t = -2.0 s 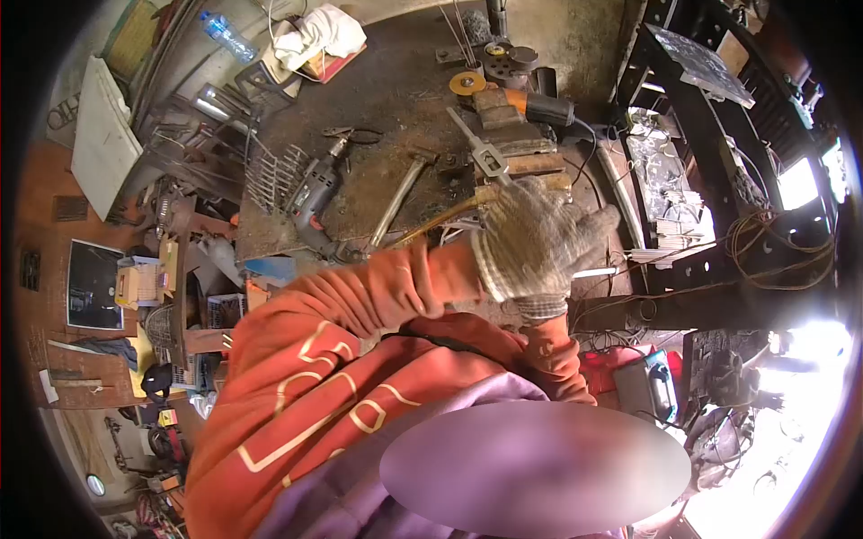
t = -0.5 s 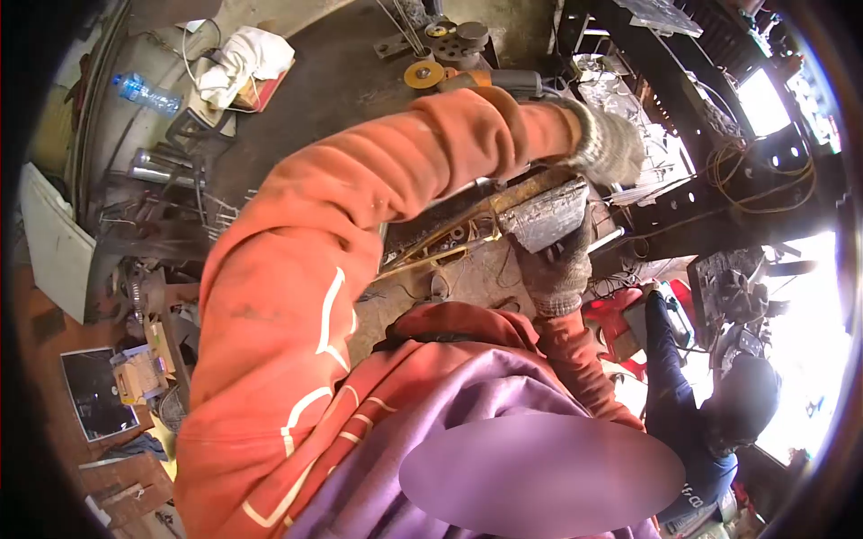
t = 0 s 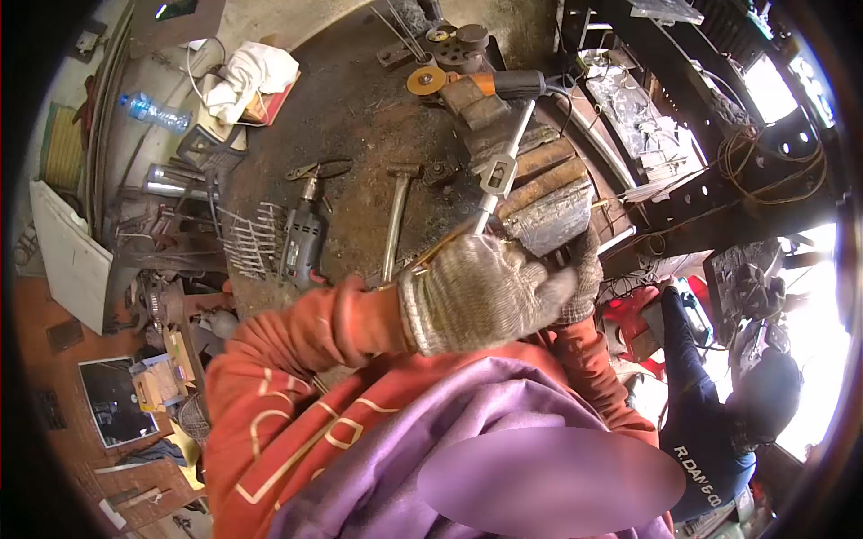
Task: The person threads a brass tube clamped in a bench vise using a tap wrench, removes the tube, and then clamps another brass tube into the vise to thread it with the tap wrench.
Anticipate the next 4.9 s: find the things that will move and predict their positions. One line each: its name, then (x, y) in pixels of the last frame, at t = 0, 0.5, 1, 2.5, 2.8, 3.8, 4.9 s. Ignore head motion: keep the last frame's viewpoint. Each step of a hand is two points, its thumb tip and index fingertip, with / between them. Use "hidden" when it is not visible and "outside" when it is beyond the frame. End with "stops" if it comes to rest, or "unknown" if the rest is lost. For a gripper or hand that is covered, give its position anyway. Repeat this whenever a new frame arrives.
left hand: (534, 309)/(562, 282) (454, 85)/(476, 99) (585, 312)/(584, 301) (463, 225)/(426, 221) (458, 149)/(425, 154) (464, 237)/(428, 202) (531, 133)/(487, 133)
right hand: (556, 240)/(567, 209) (525, 249)/(561, 211) (526, 246)/(568, 208) (522, 253)/(561, 210) (524, 251)/(564, 208) stops

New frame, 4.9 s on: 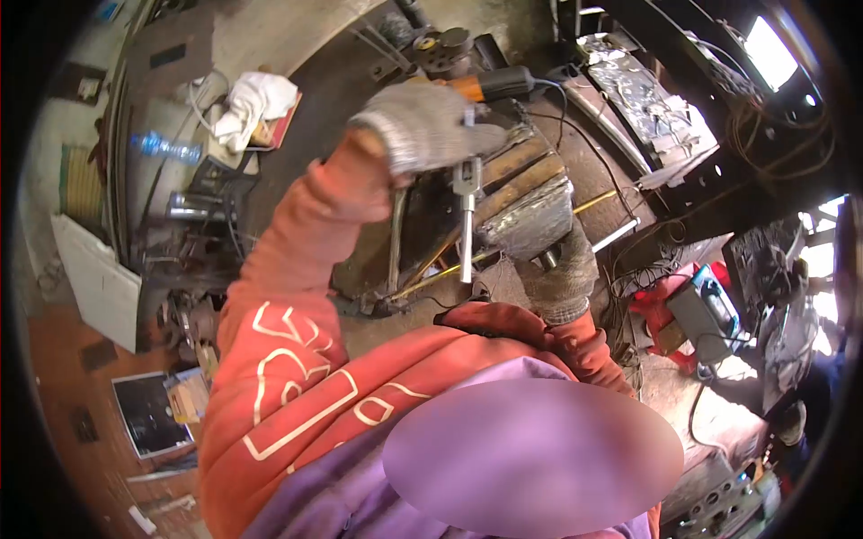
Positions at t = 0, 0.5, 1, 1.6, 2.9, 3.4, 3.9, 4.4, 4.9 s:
steel T-handle tap wrench: (467, 175) (470, 186) (476, 179) (443, 187) (469, 176) (474, 169) (451, 206) (451, 215) (469, 170)
left hand: (497, 135)/(458, 141) (563, 307)/(535, 285) (503, 149)/(456, 137) (472, 319)/(469, 281) (449, 223)/(428, 223) (450, 149)/(426, 155) (511, 190)/(505, 167) (466, 465)/(470, 417) (498, 185)/(493, 155)

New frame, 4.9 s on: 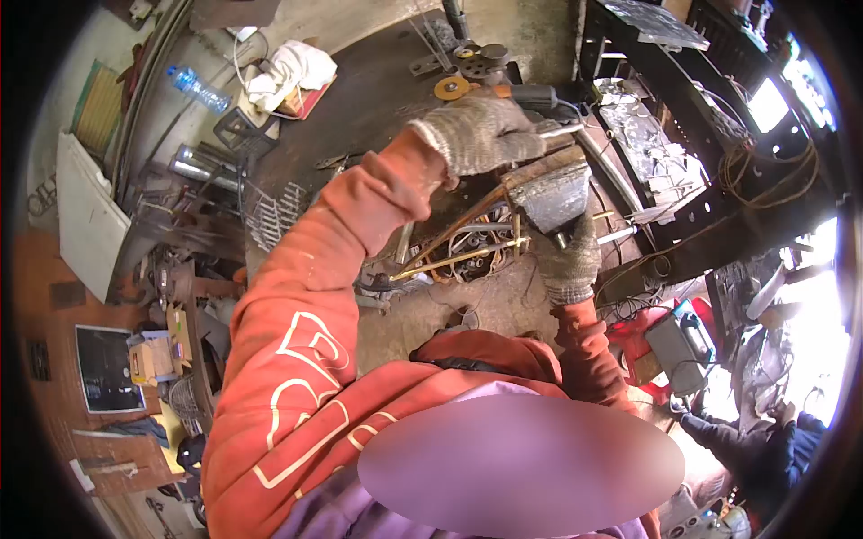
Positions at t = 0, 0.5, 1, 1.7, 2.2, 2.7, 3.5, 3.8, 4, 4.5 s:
left hand: (537, 154)/(532, 135) (556, 330)/(578, 311) (555, 157)/(562, 133) (510, 244)/(521, 203) (554, 127)/(557, 118) (448, 155)/(454, 154) (532, 145)/(530, 127) (496, 140)/(528, 129) (508, 158)/(480, 146) (505, 142)/(540, 141)
right hand: (527, 226)/(568, 196) (534, 230)/(564, 204) (533, 227)/(569, 201) (527, 229)/(560, 197) (530, 227)/(565, 199) (480, 208)/(493, 168) (493, 196)/(501, 168) (487, 197)/(498, 172) (487, 194)/(498, 164) (495, 202)/(501, 171)

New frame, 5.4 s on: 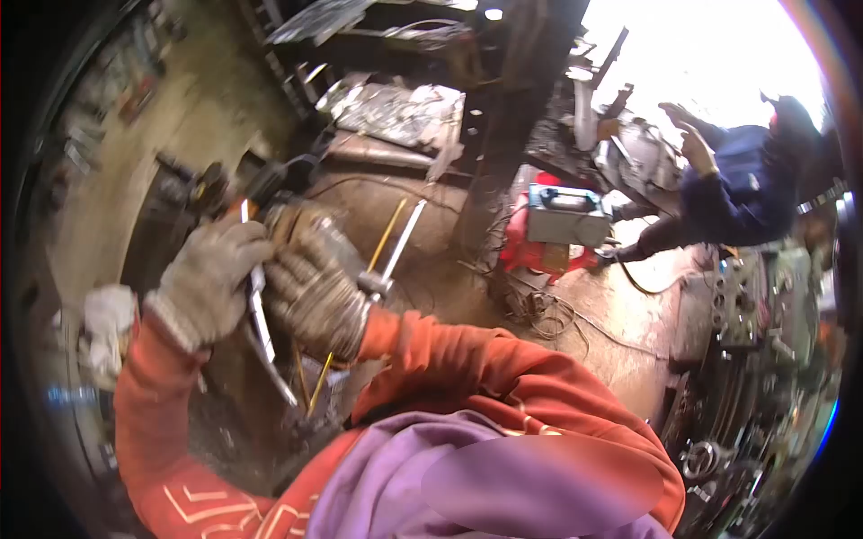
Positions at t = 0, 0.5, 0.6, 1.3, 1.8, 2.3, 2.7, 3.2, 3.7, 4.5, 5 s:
steel T-handle tap wrench: (254, 272) (261, 270) (271, 260) (271, 256) (275, 259) (247, 266) (250, 262) (251, 272) (248, 259) (239, 261) (244, 388)
left hand: (245, 272)/(267, 249) (233, 264)/(255, 218) (246, 274)/(260, 239) (251, 261)/(249, 217) (223, 274)/(230, 243) (231, 268)/(270, 236) (273, 260)/(261, 242) (244, 283)/(262, 258) (265, 272)/(255, 236) (233, 263)/(217, 262) (234, 379)/(227, 382)
right hand: (289, 320)/(272, 296) (275, 325)/(260, 292) (273, 325)/(258, 291) (276, 320)/(260, 294) (271, 320)/(252, 292) (283, 318)/(268, 291) (278, 324)/(270, 296) (279, 322)/(264, 283) (279, 319)/(271, 289) (269, 323)/(265, 310) (271, 321)/(254, 281)

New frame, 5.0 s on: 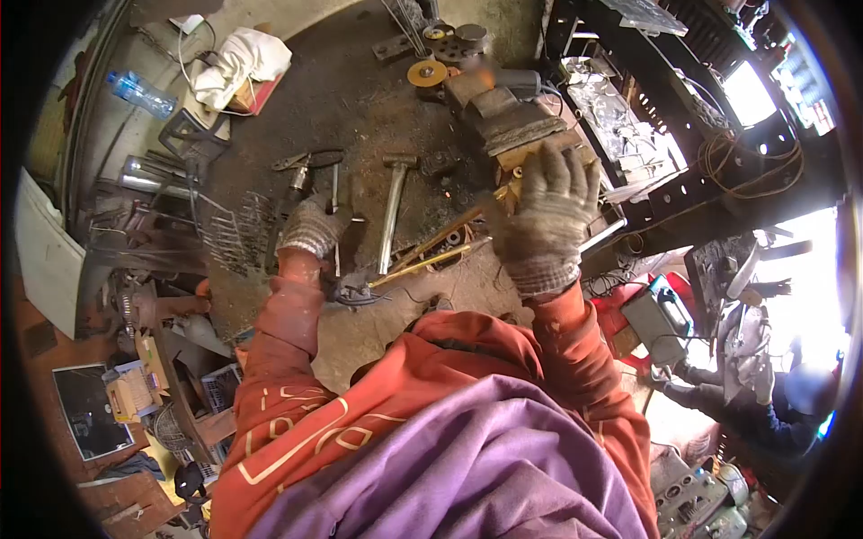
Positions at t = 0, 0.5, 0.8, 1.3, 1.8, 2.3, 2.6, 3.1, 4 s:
brass tube frame: (434, 245) (434, 245) (476, 225) (466, 222) (447, 275) (475, 351) (507, 364) (570, 394) (567, 403)
steel bench vise handle: (601, 236) (601, 236) (601, 243) (555, 267) stops
left hand: (349, 206)/(333, 201) (356, 200)/(339, 190) (496, 223)/(482, 208) (502, 220)/(488, 201) (456, 284)/(456, 282) (489, 368)/(481, 356) (520, 385)/(518, 367) (465, 364)/(456, 347) (604, 442)/(611, 435)
right hand: (489, 200)/(520, 158) (626, 210)/(645, 206) (664, 194)/(638, 193) (464, 358)/(448, 316) (471, 377)/(478, 357) (487, 370)/(512, 333) (560, 359)/(545, 356) (685, 420)/(659, 424) (628, 409)/(632, 416)

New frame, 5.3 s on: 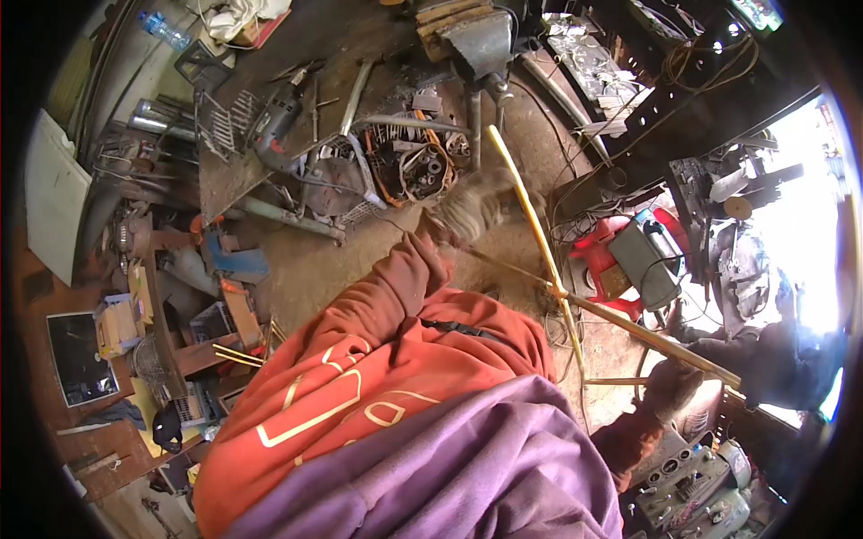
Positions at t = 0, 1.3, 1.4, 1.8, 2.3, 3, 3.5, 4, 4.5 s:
brass tube frame: (566, 296) (531, 253) (546, 257) (557, 289) (577, 295) (527, 271) (447, 193) (435, 164) (396, 169)
steel bench vise handle: (499, 115) (499, 115) (499, 115) (499, 115) (499, 115) (499, 115) (499, 115) (514, 121) (479, 53)
left hand: (508, 171)/(527, 181) (645, 328)/(640, 310) (641, 323)/(651, 291) (563, 261)/(566, 250) (589, 274)/(597, 268) (540, 266)/(530, 254) (456, 192)/(456, 190) (443, 167)/(435, 174) (454, 160)/(447, 162)
right hand: (693, 367)/(684, 349) (572, 291)/(549, 278) (600, 265)/(568, 256) (606, 279)/(582, 271) (595, 282)/(572, 264) (581, 244)/(554, 236) (517, 146)/(494, 147) (529, 104)/(548, 101) (462, 53)/(516, 11)

